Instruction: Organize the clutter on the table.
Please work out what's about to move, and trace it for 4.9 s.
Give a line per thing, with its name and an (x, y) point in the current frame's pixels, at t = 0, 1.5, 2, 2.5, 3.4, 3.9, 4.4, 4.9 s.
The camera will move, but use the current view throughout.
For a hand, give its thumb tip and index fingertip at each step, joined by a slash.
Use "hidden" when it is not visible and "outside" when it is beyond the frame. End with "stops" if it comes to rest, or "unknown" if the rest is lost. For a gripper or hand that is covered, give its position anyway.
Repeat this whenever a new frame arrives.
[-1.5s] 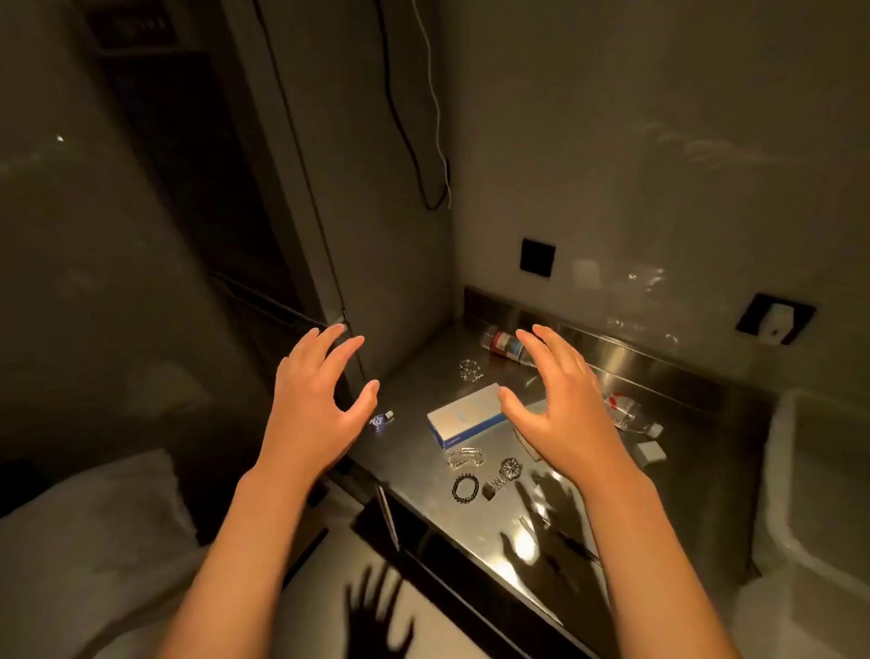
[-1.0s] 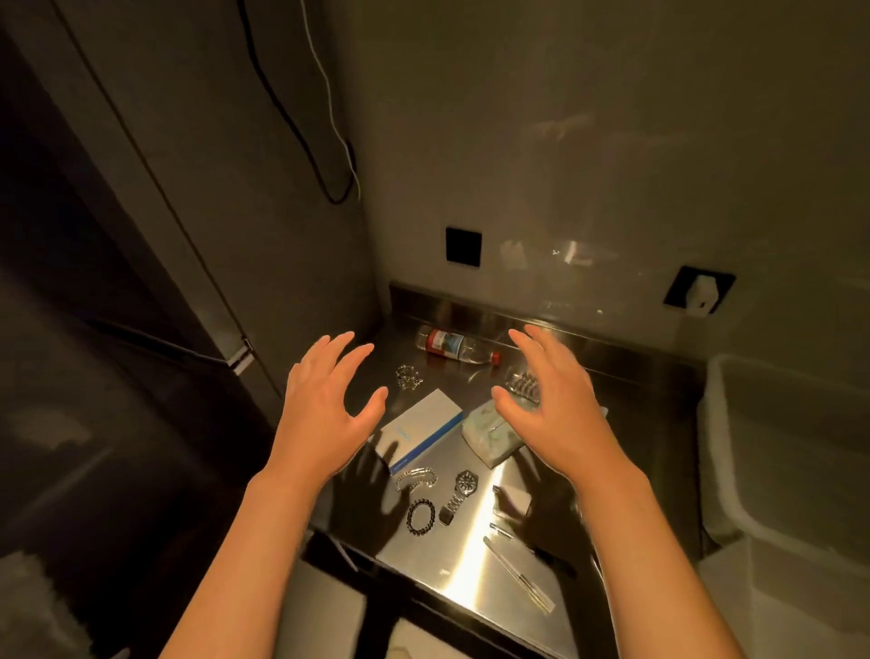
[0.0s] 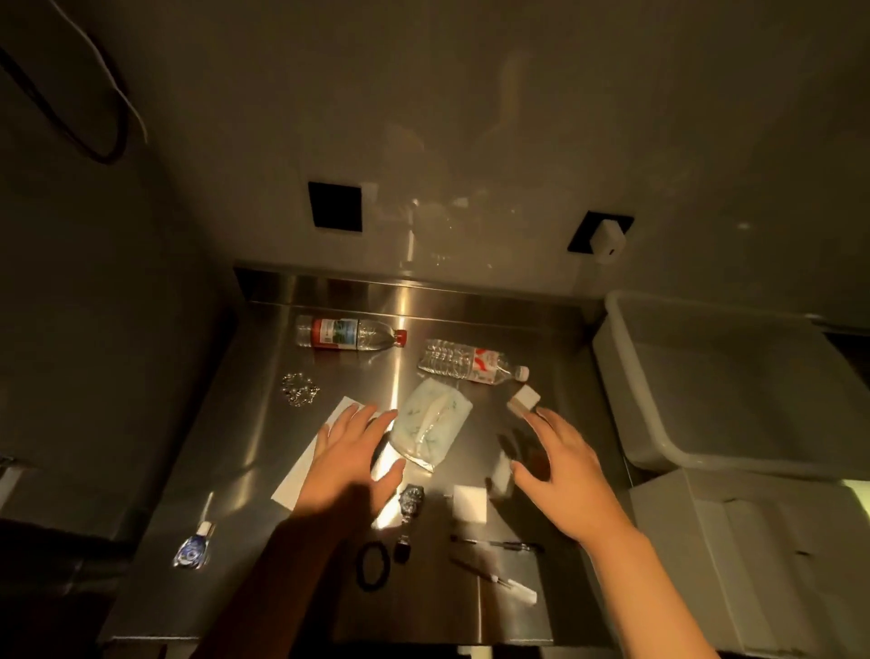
white and blue Anker box: (311, 455) (311, 455) (311, 455) (311, 455) (330, 452) stops
orange snack packet: hidden (470, 464) (462, 470) (463, 467) (463, 467) (463, 467) (463, 467) (454, 458)
large white square charger: (470, 504) (461, 507) (448, 510) stops
white earbud case: (502, 473) hidden (484, 521) (482, 520) (489, 518) stops
metal wristwatch: (409, 511) hidden (407, 510) (411, 518) (414, 549) stops
small blue bottle: (193, 549) (193, 549) (193, 549) (193, 549) (201, 535) (266, 557) hidden hidden
pair of pens: (498, 563) hidden hidden (475, 552) (503, 541) stops
left hand: (402, 456)/(395, 407) (454, 527)/(455, 468) (408, 544)/(395, 496) (434, 556)/(419, 497) (251, 569)/(220, 527) (306, 591)/(270, 541) (405, 571)/(372, 528) (437, 492)/(422, 438)
right hand: (513, 458)/(527, 406) (478, 510)/(484, 456) (464, 540)/(483, 470) (471, 560)/(492, 493) (305, 549)/(301, 473) (323, 537)/(311, 480) (391, 517)/(382, 471) (460, 451)/(465, 419)

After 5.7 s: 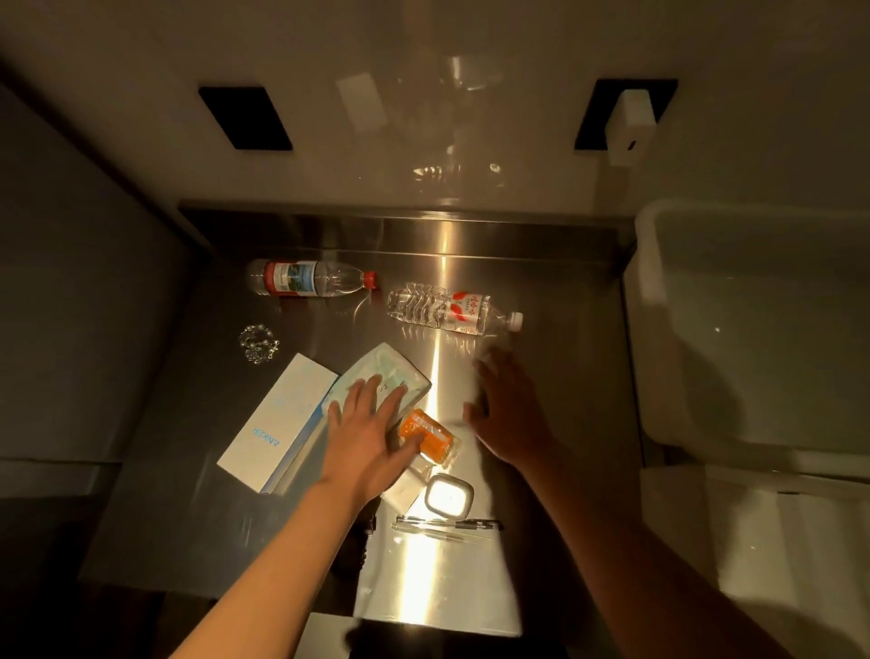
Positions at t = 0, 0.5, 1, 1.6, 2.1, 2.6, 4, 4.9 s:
red-capped water bottle: (310, 279) (310, 279) (310, 279) (310, 279) (310, 279) (310, 279) (315, 279) (335, 332)
white-capped water bottle: (451, 310) (451, 310) (451, 310) (451, 310) (451, 310) (451, 310) (446, 309) (447, 363)
white and blue Anker box: (279, 423) (279, 423) (283, 418) (264, 424) (261, 426) (269, 423) (249, 478) (249, 478)
pale green tissue pack: (379, 385) (361, 408) (347, 414) (368, 409) (364, 421) stops
silver chain bracelet: (258, 342) (258, 342) (258, 342) (249, 350) (210, 429) (231, 515) (278, 529) (278, 529)
left hand: (420, 431)/(403, 384) (393, 462)/(377, 408) (265, 390)/(252, 353) (247, 380)/(258, 354) (208, 467)/(220, 437) (240, 579)/(250, 529) (315, 302)/(309, 264) (324, 355)/(327, 316)
right hand: (465, 402)/(478, 358) (405, 456)/(416, 408) (328, 417)/(344, 368) (295, 401)/(307, 359) (256, 459)/(258, 407) (263, 469)/(254, 438) (419, 317)/(426, 279) (435, 376)/(432, 341)

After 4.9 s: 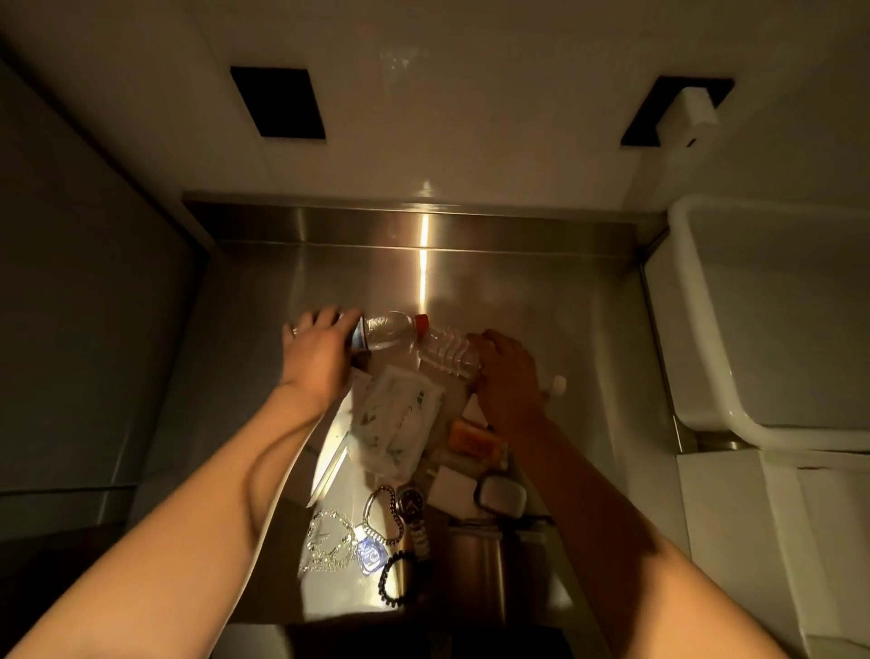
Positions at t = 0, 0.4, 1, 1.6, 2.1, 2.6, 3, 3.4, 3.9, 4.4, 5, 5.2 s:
red-capped water bottle: (360, 333) (365, 353) stops
white-capped water bottle: (483, 361) (489, 381) (495, 394) (504, 397) stops
white earbud case: (502, 496) (502, 496) (502, 496) (503, 517) stops
small blue bottle: (370, 553) (370, 553) (370, 553) (370, 553) (370, 553) (370, 553) (370, 553) (372, 546) (371, 544) (369, 543) (375, 547) (385, 543)
pair of pens: (500, 526) (500, 526) (500, 526) (500, 526) (500, 526) (497, 573) (493, 577) (482, 562) (475, 569) (472, 572) (468, 563) (471, 563)
left hand: (359, 359)/(360, 317) (348, 381)/(362, 342) (381, 412)/(380, 369) (432, 557)/(431, 511) (409, 594)/(406, 542) (385, 634)/(386, 584) (380, 631)/(373, 584) (379, 591)/(368, 547) (366, 580)/(372, 551) (369, 581)/(372, 550) (376, 589)/(381, 563) (387, 587)/(389, 557)
right hand: (477, 375)/(471, 340) (491, 407)/(483, 363) (507, 428)/(501, 399) (505, 545)/(508, 498) (494, 578)/(524, 506) (534, 593)/(532, 556) (531, 595)/(517, 570) (522, 571)/(509, 542) (512, 583)/(505, 557) (491, 587)/(494, 579) (490, 584)/(489, 580) (494, 582)/(490, 572)

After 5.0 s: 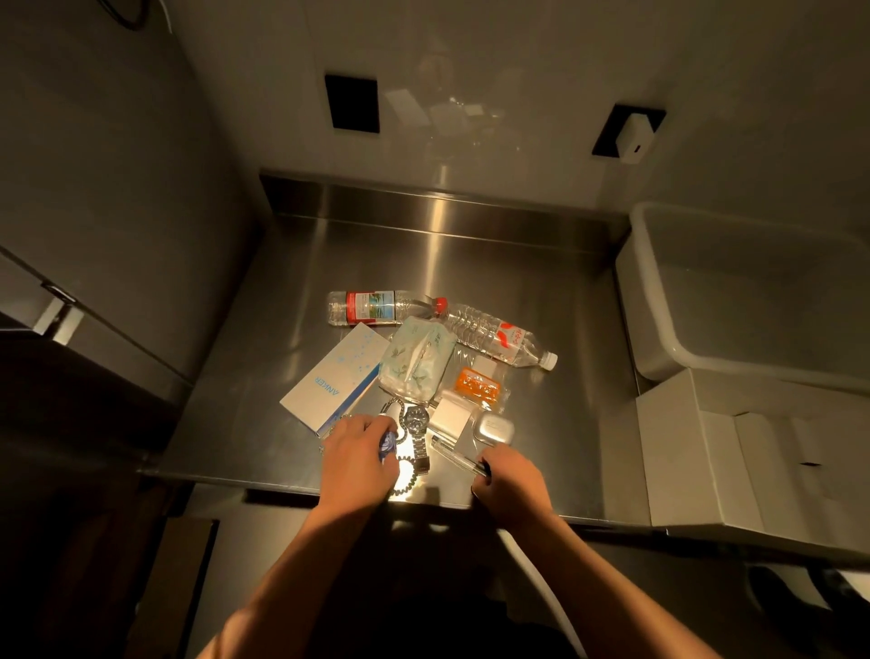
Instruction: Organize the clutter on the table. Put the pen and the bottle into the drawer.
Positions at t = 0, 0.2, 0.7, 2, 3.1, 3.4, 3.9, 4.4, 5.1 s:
small blue bottle: (387, 440) (397, 434) (472, 404) (753, 424) (773, 432) (759, 431) (769, 432) (785, 438) (791, 440)
pair of pens: (462, 457) (465, 454) (532, 399) (808, 443) (799, 466) (811, 528) (808, 531) (805, 458) hidden
left hand: (390, 454)/(396, 434) (400, 448)/(403, 426) (481, 421)/(482, 391) (768, 444)/(774, 418) (790, 450)/(793, 425) (776, 450)/(781, 422) (786, 449)/(791, 422) (803, 447)/(807, 430) (784, 438)/(789, 421)
right hand: (479, 476)/(478, 474) (483, 471)/(480, 467) (544, 420)/(541, 408) (820, 468)/(815, 468) (815, 507)/(813, 499) (803, 485)/(783, 451) (804, 487)/(786, 467) (815, 486)/(801, 470) (812, 475)/(791, 456)

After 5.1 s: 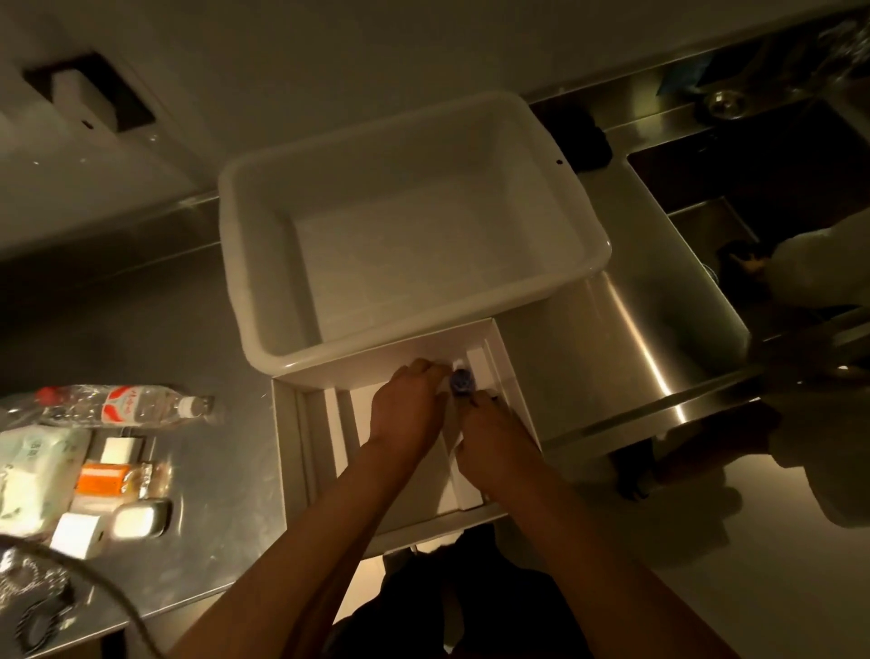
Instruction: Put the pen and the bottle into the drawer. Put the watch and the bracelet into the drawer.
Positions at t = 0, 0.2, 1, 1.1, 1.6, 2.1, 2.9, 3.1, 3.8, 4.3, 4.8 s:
silver chain bracelet: outside outside outside outside outside outside outside outside outside (6, 590) (17, 592)
left hand: (439, 391)/(448, 365) (419, 399)/(427, 369) (276, 436)/(266, 402) (226, 448)/(219, 416) outside outside (17, 581)/(16, 561) (29, 579)/(14, 544) outside (2, 643)/outside outside
right hand: (463, 425)/(456, 404) (456, 426)/(451, 387) (310, 419)/(307, 379) (261, 432)/(260, 392) (7, 577)/outside (7, 600)/(7, 556) (80, 514)/(69, 464) (108, 509)/(85, 473) (97, 495)/(78, 473) (22, 609)/outside (28, 609)/outside

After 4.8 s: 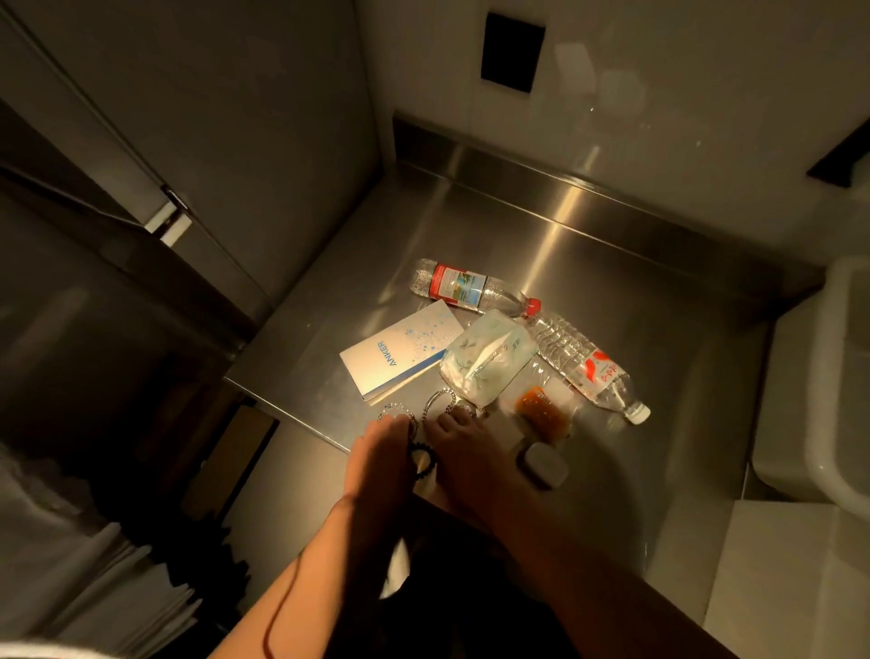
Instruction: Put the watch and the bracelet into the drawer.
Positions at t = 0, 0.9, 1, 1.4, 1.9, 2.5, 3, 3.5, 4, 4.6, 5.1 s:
metal wristwatch: hidden (465, 423) (462, 426) (469, 438) (668, 474) outside outside outside outside stops
black bead bracelet: (420, 461) (407, 435) (406, 432) (418, 398) (580, 397) (834, 517) outside outside outside (867, 603) (857, 596)
silver bead bracelet: (440, 406) (438, 443) (435, 443) (460, 426) (643, 422) outside outside (845, 634) (861, 641) stops
silver chain bracelet: (397, 416) (412, 414) (414, 413) (423, 412) hidden hidden hidden hidden hidden hidden hidden
left hand: (410, 456)/(408, 448) (393, 440)/(398, 441) (393, 436)/(399, 437) (404, 405)/(413, 398) (563, 404)/(576, 394) (832, 528)/(857, 521) outside outside outside outside outside
right hand: (446, 459)/(430, 426) (458, 464)/(447, 463) (461, 474)/(455, 469) (470, 441)/(460, 433) (649, 456)/(640, 439) outside outside outside/(848, 636) outside outside (852, 622)/(840, 592)

